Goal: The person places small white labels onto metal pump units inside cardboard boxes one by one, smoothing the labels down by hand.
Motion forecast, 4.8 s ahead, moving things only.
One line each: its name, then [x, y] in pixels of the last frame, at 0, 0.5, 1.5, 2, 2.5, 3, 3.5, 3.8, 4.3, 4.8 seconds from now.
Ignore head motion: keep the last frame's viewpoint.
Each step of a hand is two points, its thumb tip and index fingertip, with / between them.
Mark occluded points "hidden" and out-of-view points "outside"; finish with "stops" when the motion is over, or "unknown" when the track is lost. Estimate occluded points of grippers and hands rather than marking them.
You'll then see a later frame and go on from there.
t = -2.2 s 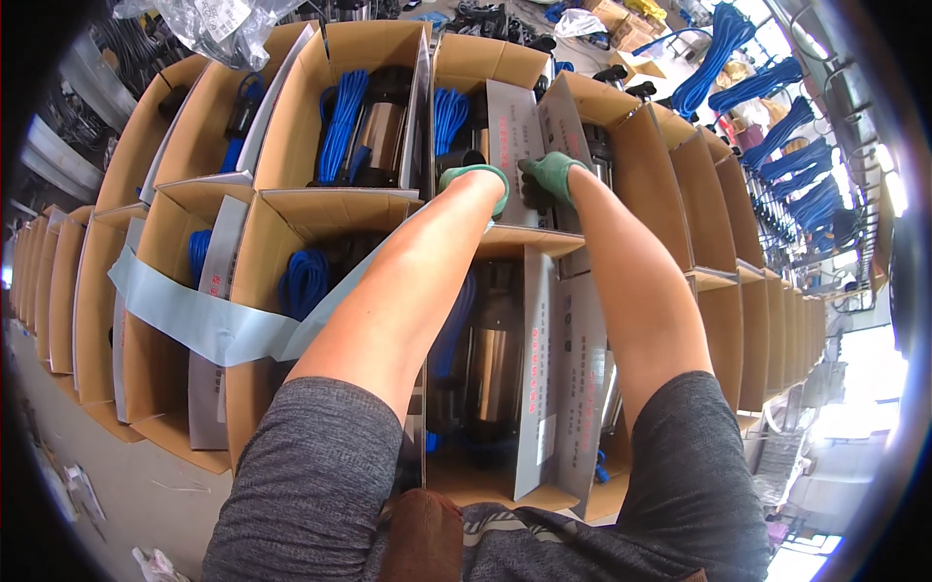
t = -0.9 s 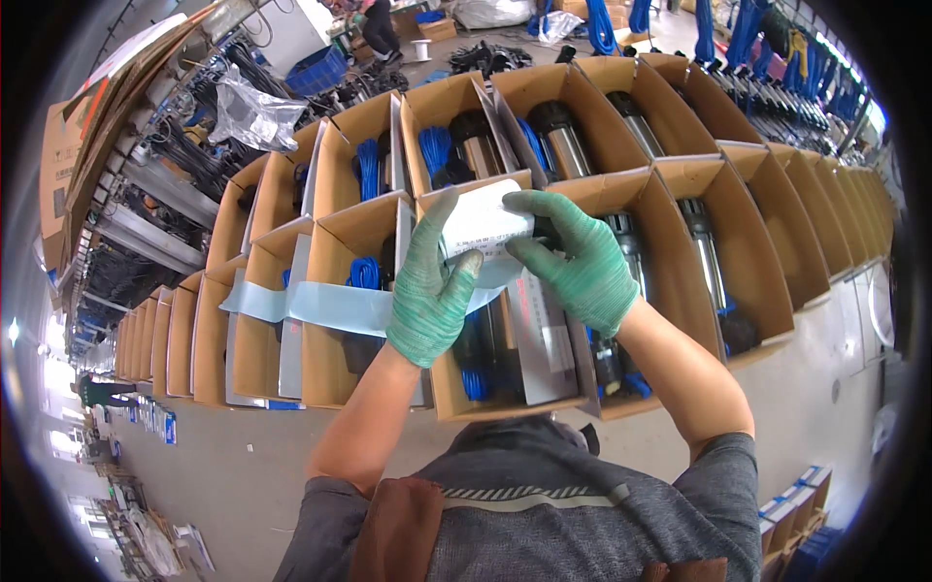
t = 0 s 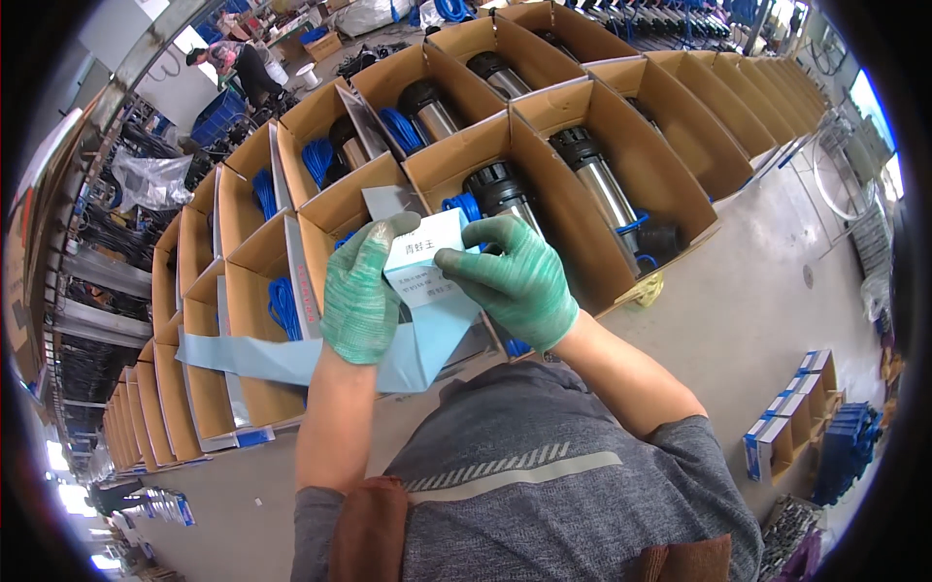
label roll with blue backing strip: [427, 250] [515, 212] [503, 216] [513, 223] [498, 195] [452, 215] [468, 216] [477, 216] stops
small white label: [422, 281] [645, 236] [652, 265] [598, 288] [568, 238] [556, 243] [562, 232] [574, 245] [575, 255] [573, 256]
grey printed box flap: [561, 186] [561, 186] [549, 210] [553, 219] [548, 202] [524, 222] [533, 233] stops
left hand: [382, 233]/[411, 225] [504, 188]/[519, 183] [523, 171]/[522, 183] [535, 179]/[532, 194] [524, 149]/[507, 166] [485, 180]/[470, 191] [489, 185]/[472, 190] [492, 181]/[477, 190] [495, 185]/[477, 183] [494, 185]/[475, 183]
right hand: [463, 279]/[446, 258] [662, 257]/[669, 235] [645, 277]/[641, 264] [618, 300]/[612, 287] [587, 246]/[582, 236] [576, 242]/[569, 236] [585, 230]/[574, 227] [597, 248]/[588, 246] [593, 253]/[591, 251] [605, 279]/[607, 279]

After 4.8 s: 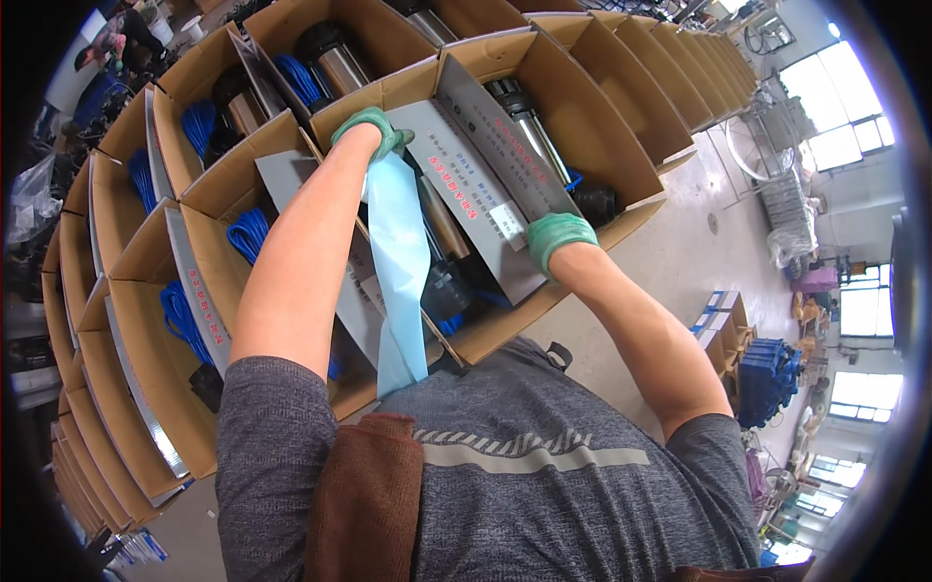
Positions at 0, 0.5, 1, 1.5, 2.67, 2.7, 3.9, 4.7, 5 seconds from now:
label roll with blue backing strip: [387, 178] [378, 175] [405, 85] [406, 146] [339, 56] [341, 57] [355, 238] [406, 280] [408, 281]
small white label: hidden hidden hidden [454, 175] [642, 89] [636, 94] [357, 27] [370, 60] [373, 62]
grey printed box flap: [390, 14] [390, 14] [390, 14] [390, 14] [399, 12] [396, 13] [347, 57] [342, 50] [343, 51]
left hand: [409, 141]/[384, 138] [406, 139]/[386, 143] [402, 104]/[379, 87] [360, 132]/[369, 106] [373, 8]/[344, 35] [382, 9]/[346, 34] [363, 104]/[337, 111] [371, 101]/[350, 110] [371, 101]/[351, 111]
right hand: [542, 247]/[542, 245] [500, 188]/[481, 178] [484, 130]/[474, 68] [451, 165]/[421, 88] [607, 135]/[614, 110] [612, 131]/[617, 107] [378, 33]/[363, 31] [406, 71]/[402, 65] [407, 74]/[402, 70]

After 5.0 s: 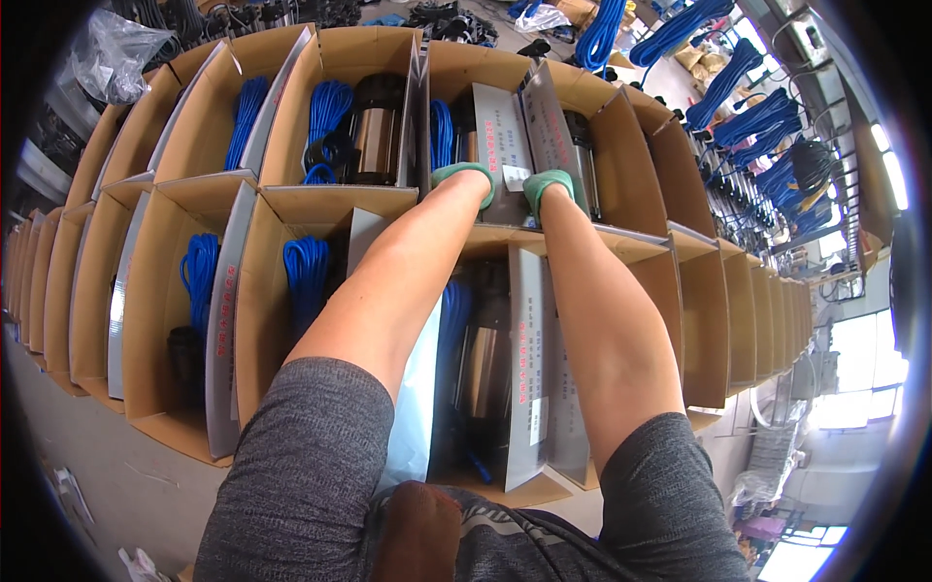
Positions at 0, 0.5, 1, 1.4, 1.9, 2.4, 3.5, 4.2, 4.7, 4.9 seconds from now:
label roll with blue backing strip: [415, 386] [417, 385] [409, 374] [440, 202] [469, 161] [637, 208] [567, 425] [659, 423] [651, 386] [623, 379]
small white label: hidden hidden hidden hidden hidden hidden [545, 470] [642, 465] [695, 490] [703, 453]
grey printed box flap: [527, 364] [527, 364] [527, 364] [527, 364] [499, 337] [539, 365] [540, 314] stops
grey printed box flap: [499, 148] [502, 148] [500, 147] [506, 148] [550, 148] stops
left hand: [489, 206]/[466, 199] [488, 205]/[468, 201] [481, 202]/[464, 199] [481, 194]/[464, 188] [513, 158]/[491, 140] [647, 204]/[614, 192] [561, 416]/[561, 405] [673, 425]/[658, 400] [685, 366]/[644, 367] [675, 352]/[631, 360]
right hand: [536, 204]/[533, 195] [532, 206]/[531, 200] [515, 145]/[508, 137] [602, 287]/[580, 270] [508, 428]/[519, 404] [576, 458]/[584, 436] [560, 478]/[570, 467] [645, 458]/[659, 443] [692, 494]/[707, 490] [702, 462]/[715, 451]

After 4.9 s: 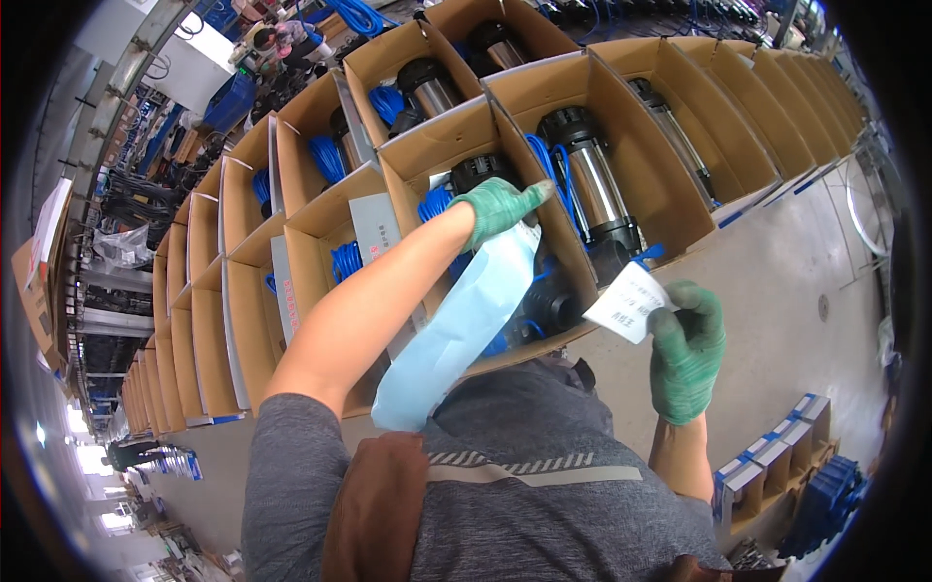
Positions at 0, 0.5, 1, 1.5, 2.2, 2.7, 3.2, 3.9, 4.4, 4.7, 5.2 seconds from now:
label roll with blue backing strip: [510, 250] [508, 246] [470, 275] [492, 271] [507, 277] [504, 278] [497, 278] [482, 276] [445, 202] [441, 181] [444, 196]
small white label: [629, 303] [653, 314] [541, 243] [525, 203] [525, 196] [526, 200] [525, 203] [527, 202] [527, 202] hidden hidden
grey printed box flap: [539, 182] [539, 190] [518, 222] [528, 228] [534, 208] [535, 211] [539, 216] [531, 218] [512, 208] [526, 220] [526, 220]
left hand: [554, 191]/[527, 227] [539, 203]/[530, 224] [513, 243]/[502, 245] [526, 234]/[506, 243] [530, 240]/[522, 225] [531, 240]/[523, 225] [531, 241]/[522, 230] [525, 240]/[515, 235] [471, 188]/[453, 199] [434, 219]/[444, 185] [434, 224]/[422, 158]
right hand: [654, 320]/[674, 296] [672, 331]/[688, 306] [584, 243]/[581, 219] [554, 206]/[552, 198] [546, 195]/[549, 189] [544, 204]/[553, 201] [557, 240]/[559, 228] [546, 255]/[532, 226] [535, 277]/[526, 256] [496, 226]/[503, 148] [478, 206]/[466, 161]

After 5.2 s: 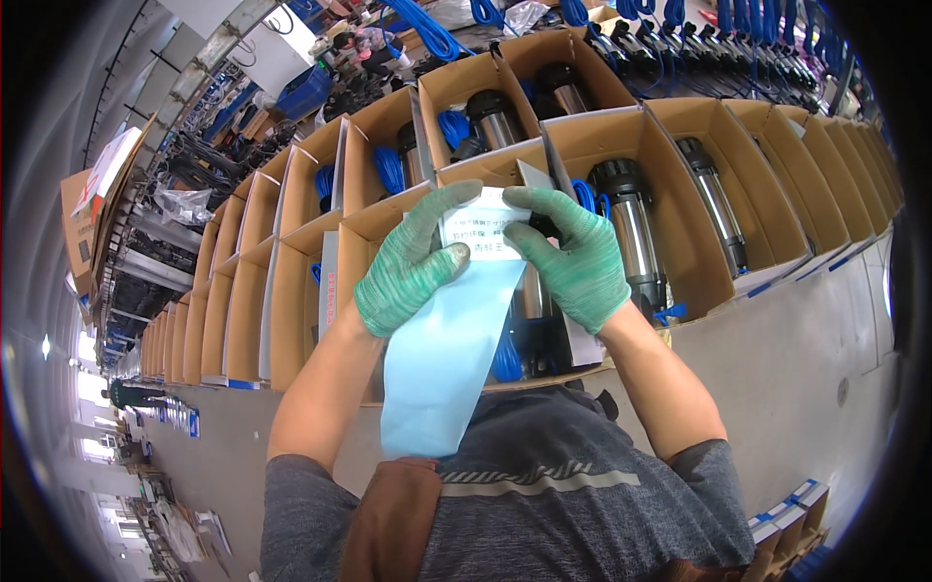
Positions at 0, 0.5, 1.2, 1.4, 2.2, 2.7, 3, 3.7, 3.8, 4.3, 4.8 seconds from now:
label roll with blue backing strip: [484, 226] [499, 242] [479, 188] [442, 134] [490, 160] [500, 255] [526, 279] [531, 278] [533, 279] [527, 283] [479, 174]
small white label: [485, 236] [523, 218] [560, 203] [670, 205] [629, 133] [509, 118] [529, 130] [534, 136] [533, 136] [533, 138] [518, 127]
grey printed box flap: [515, 95] [515, 95] [515, 95] [515, 95] [518, 117] [506, 126] [516, 125] [517, 123] [517, 123] [516, 125] [506, 113]
left hand: [470, 248]/[471, 190] [469, 208]/[497, 206] [455, 154]/[464, 159] [483, 94]/[451, 120] [522, 147]/[510, 155] [506, 174]/[493, 164] [520, 168]/[506, 163] [525, 173]/[511, 169] [526, 174]/[511, 170] [526, 176]/[510, 173] [513, 159]/[500, 165]
right hand: [512, 239]/[508, 198] [536, 250]/[528, 223] [593, 225]/[606, 200] [688, 222]/[701, 204] [639, 131]/[643, 126] [517, 119]/[512, 114] [537, 126]/[532, 126] [537, 131]/[545, 132] [536, 130]/[542, 131] [522, 133]/[521, 134] [552, 95]/[537, 74]

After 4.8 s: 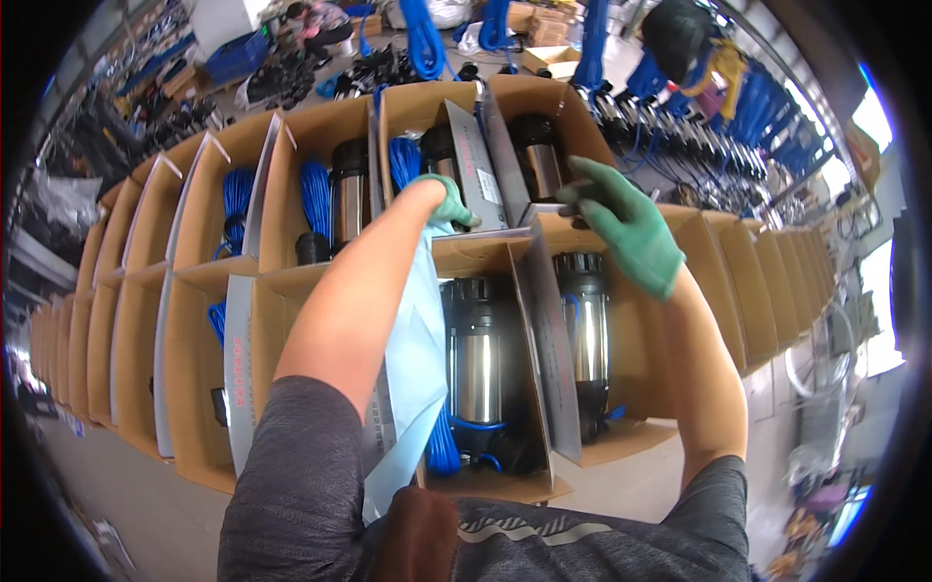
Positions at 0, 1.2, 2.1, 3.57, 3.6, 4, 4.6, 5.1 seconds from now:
label roll with blue backing strip: [430, 233] [536, 470] [692, 384] [548, 359] [548, 360] [560, 366] stops
small white label: hidden [534, 481] [683, 404] [620, 353] [624, 350] [624, 350] [622, 356] [621, 358]
grey printed box flap: [475, 163] [505, 158] stops
grey printed box flap: hidden [587, 419] [587, 419] [594, 315] [595, 316] [606, 326] stops
left hand: [476, 227]/[454, 225] [538, 499]/[541, 406] [710, 367]/[682, 359] [581, 333]/[565, 325] [583, 331]/[567, 322] [594, 334]/[581, 317] [595, 334]/[582, 314] [587, 330]/[577, 312]
right hand: [589, 205]/[574, 165] [553, 489]/[575, 439] [672, 428]/[688, 416] [642, 356]/[634, 340] [644, 355]/[637, 339] [644, 357]/[634, 349] [636, 361]/[634, 356] [634, 383]/[633, 382]

